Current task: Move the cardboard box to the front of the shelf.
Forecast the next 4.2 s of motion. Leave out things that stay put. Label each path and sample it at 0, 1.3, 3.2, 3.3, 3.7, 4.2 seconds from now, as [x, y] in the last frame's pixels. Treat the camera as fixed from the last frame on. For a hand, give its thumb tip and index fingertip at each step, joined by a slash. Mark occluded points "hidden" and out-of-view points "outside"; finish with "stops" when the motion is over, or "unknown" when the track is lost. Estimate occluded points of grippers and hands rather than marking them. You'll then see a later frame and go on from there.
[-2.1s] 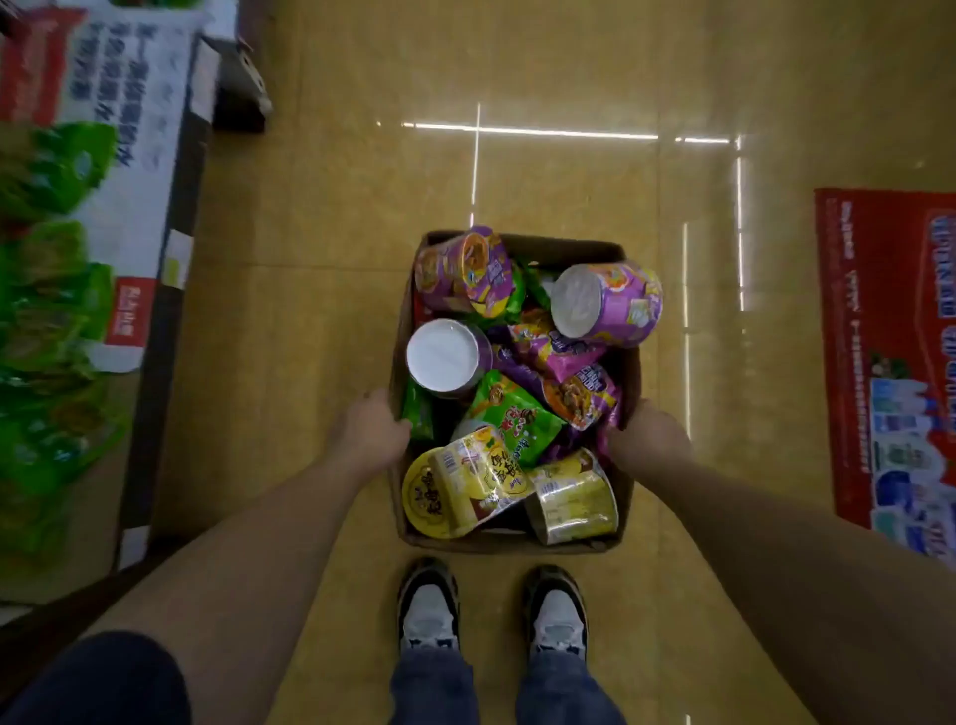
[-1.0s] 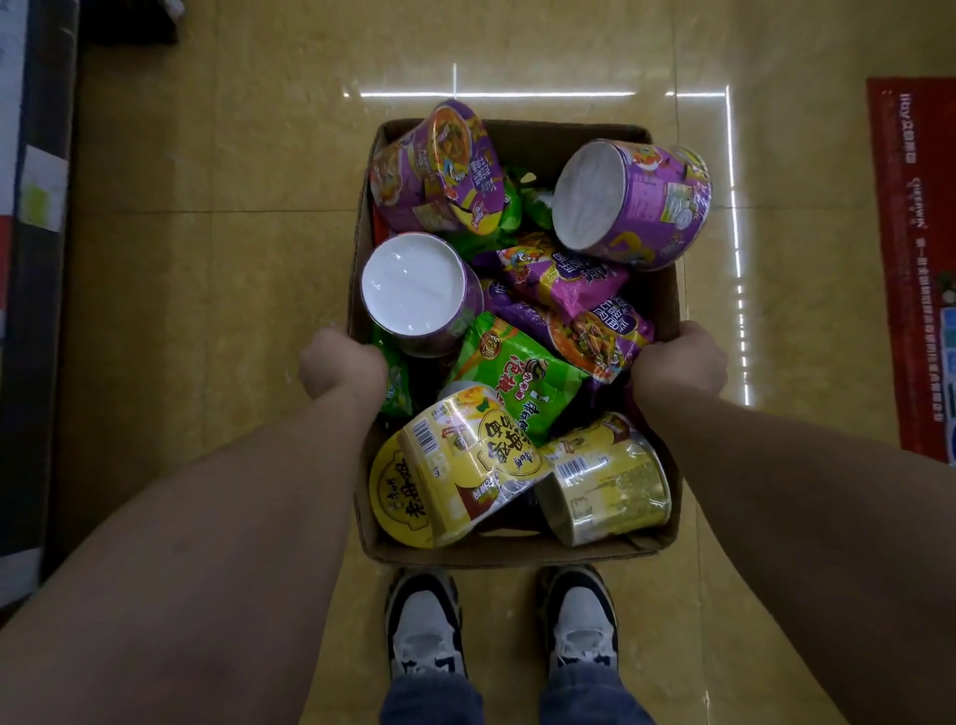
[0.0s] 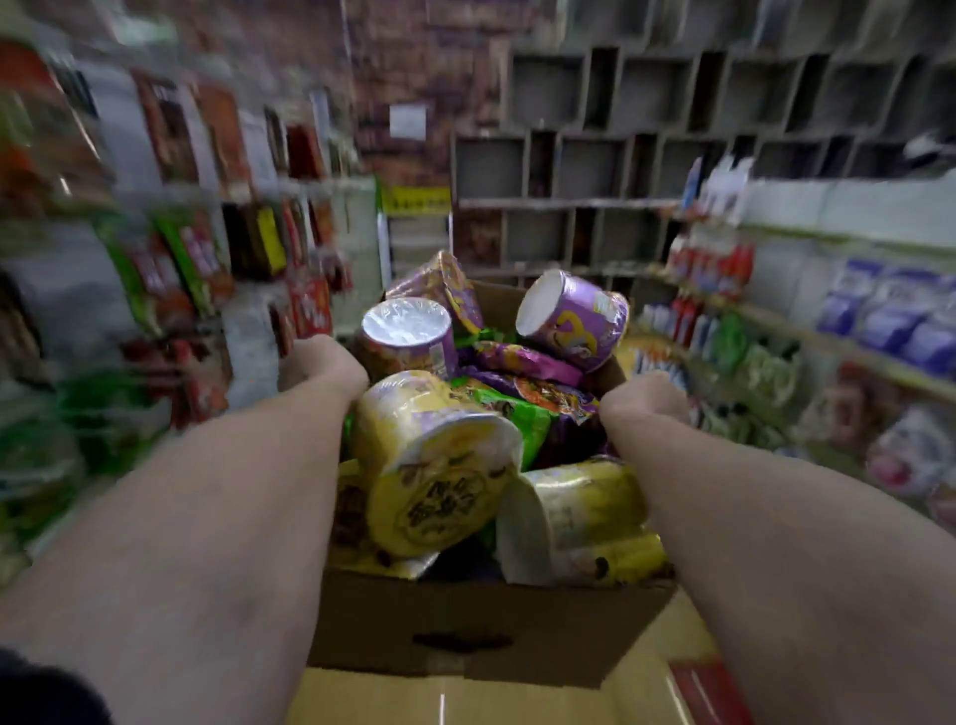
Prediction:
brown cardboard box: [493, 486] [495, 293] hidden [478, 226] [478, 231] [478, 239]
yellow cup noodles: [433, 460] [467, 226] hidden [470, 215] [471, 225] [472, 235]
yellow cup noodles: [580, 523] [558, 237] hidden [494, 212] [491, 221] [489, 231]
yellow cup noodles: [370, 531] [417, 228] hidden [458, 212] [460, 219] [461, 227]
left hand: [333, 370]/[313, 362] [388, 179]/[373, 174] unknown
right hand: [631, 397]/[638, 395] [568, 196]/[583, 201] unknown

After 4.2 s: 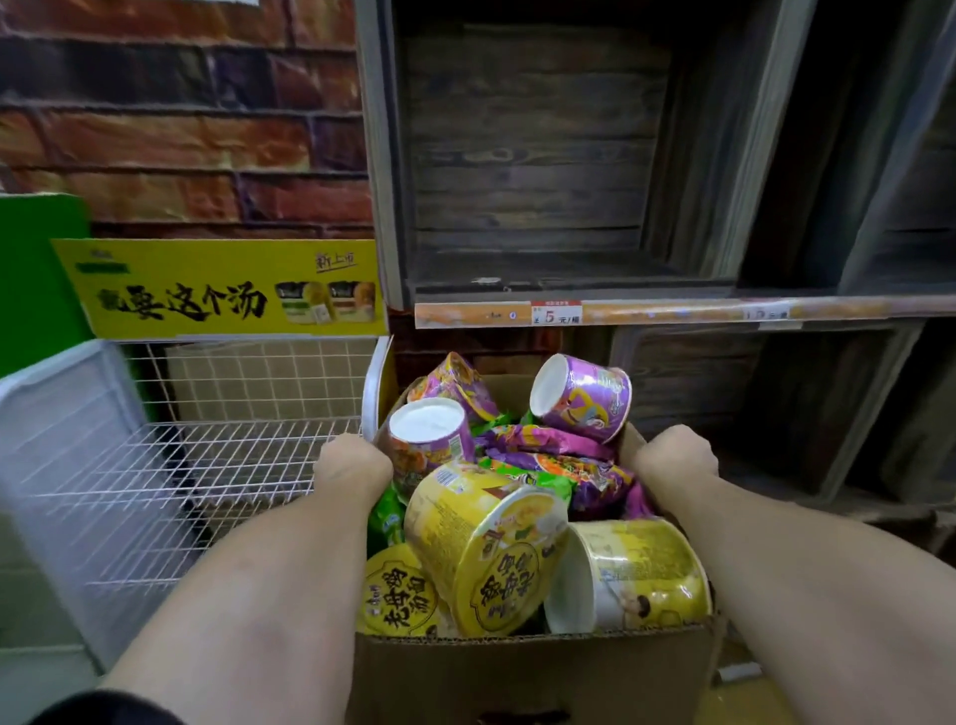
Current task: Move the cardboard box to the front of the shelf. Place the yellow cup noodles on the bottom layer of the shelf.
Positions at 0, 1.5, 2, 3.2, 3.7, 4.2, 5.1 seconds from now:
brown cardboard box: [526, 561] [499, 498] [496, 486] [501, 506] stops
yellow cup noodles: [487, 544] [479, 516] [477, 507] [482, 483] [474, 423] [488, 433] [407, 648]
yellow cup noodles: [627, 578] [555, 513] [551, 504] [552, 495] stops
yellow cup noodles: [400, 595] [432, 567] [431, 557] [447, 512] stops
left hand: [368, 466]/[356, 462] [414, 460]/[409, 469] [408, 461]/[406, 464] [471, 433]/[457, 438] [455, 389]/[440, 401] [470, 349]/[451, 380] [373, 598]/[395, 599]
right hand: [639, 449]/[654, 460] [567, 452]/[570, 457] [567, 446]/[570, 451] [499, 464]/[504, 471] [486, 427]/[492, 413] [520, 436]/[502, 404] [416, 598]/[460, 538]

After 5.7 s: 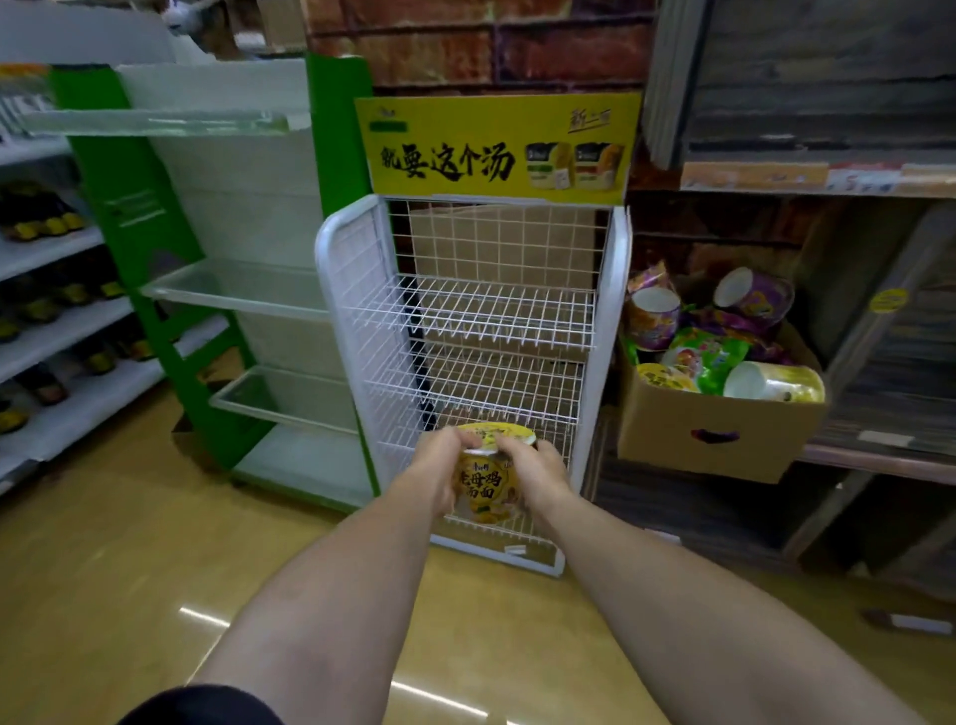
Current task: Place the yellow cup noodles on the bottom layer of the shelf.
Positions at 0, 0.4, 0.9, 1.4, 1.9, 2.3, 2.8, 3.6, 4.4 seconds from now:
yellow cup noodles: [490, 472] [464, 512] [479, 524] [498, 503] [508, 500] stops
left hand: [481, 447]/[482, 452] [454, 487]/[448, 486] [474, 507]/[465, 498] [495, 499]/[486, 490] [505, 506]/[492, 492] [503, 503]/[487, 487] [473, 513]/[474, 490] [660, 454]/[673, 402] [759, 378]/[761, 336]
right hand: [497, 432]/[510, 446] [470, 482]/[478, 485] [481, 505]/[487, 507] [500, 492]/[513, 498] [511, 503]/[521, 497] [511, 499]/[522, 495] [493, 513]/[511, 496] [707, 478]/[758, 439] [801, 400]/[835, 365]

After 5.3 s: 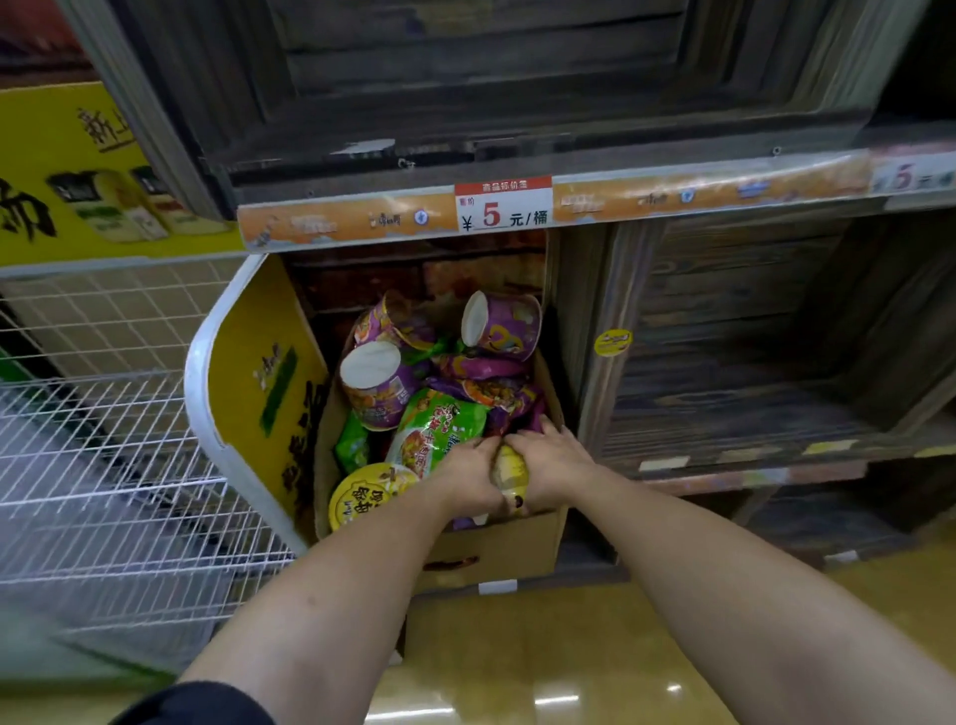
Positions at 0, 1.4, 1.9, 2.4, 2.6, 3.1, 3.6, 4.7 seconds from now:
yellow cup noodles: [511, 475] [447, 386] [463, 516] outside outside outside outside [255, 656]
left hand: [505, 503]/[495, 436] [425, 385]/[428, 390] [452, 435]/[435, 400] outside/[294, 724] outside outside outside [233, 668]/[240, 645]
right hand: [512, 504]/[505, 434] [450, 355]/[486, 366] [407, 499]/[538, 420] outside/[437, 682] outside outside outside [264, 660]/[272, 646]

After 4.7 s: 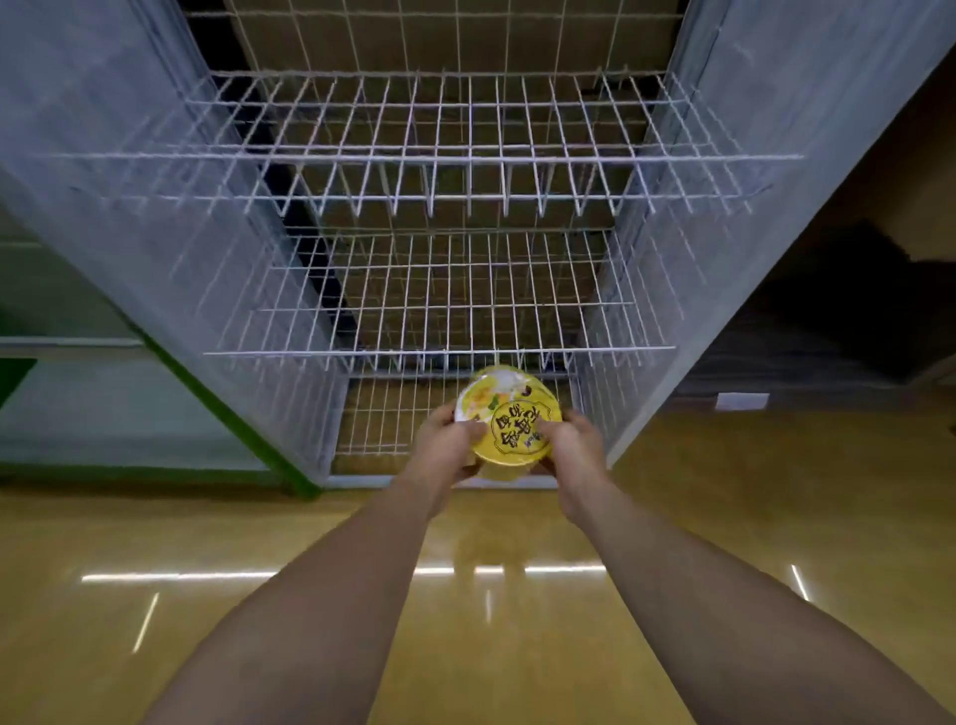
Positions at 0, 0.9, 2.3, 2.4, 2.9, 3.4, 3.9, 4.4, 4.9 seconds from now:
yellow cup noodles: [508, 423] [508, 372] hidden hidden hidden hidden hidden hidden hidden
left hand: [485, 433]/[479, 409] [491, 377]/[475, 359] unknown
right hand: [535, 425]/[540, 409] [525, 377]/[534, 362] unknown

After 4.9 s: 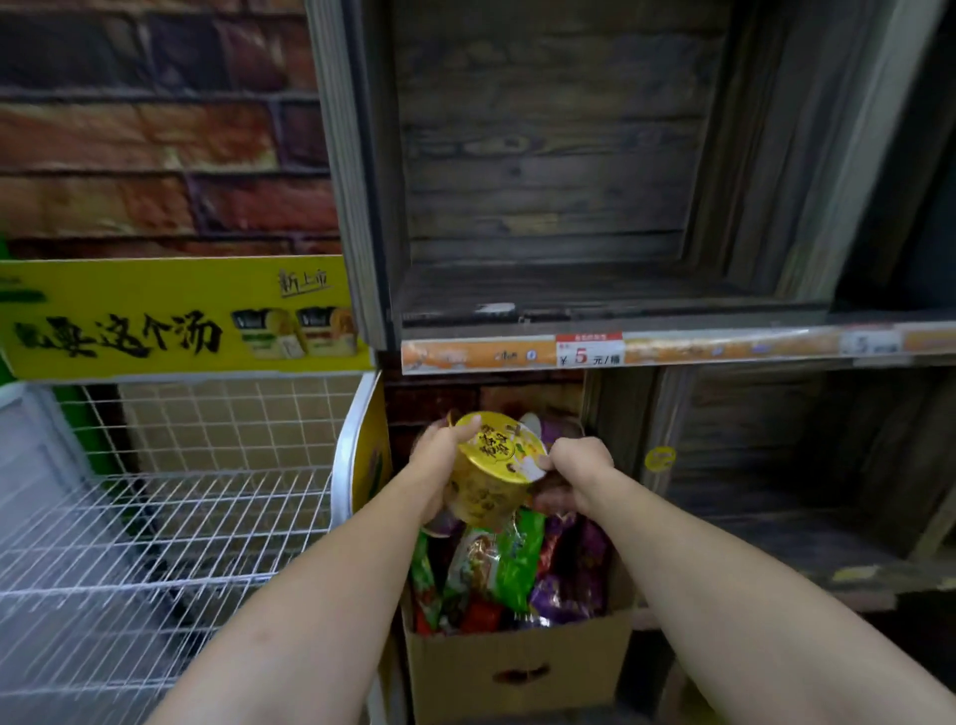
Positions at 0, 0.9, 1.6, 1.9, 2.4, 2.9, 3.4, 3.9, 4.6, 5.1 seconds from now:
yellow cup noodles: [494, 468] [516, 573] outside outside outside outside outside outside stops
left hand: [487, 421]/[472, 435] [497, 519]/[504, 552] outside outside outside outside outside outside outside outside
right hand: [538, 474]/[540, 467] [536, 534]/[541, 540] outside outside outside outside outside outside outside outside

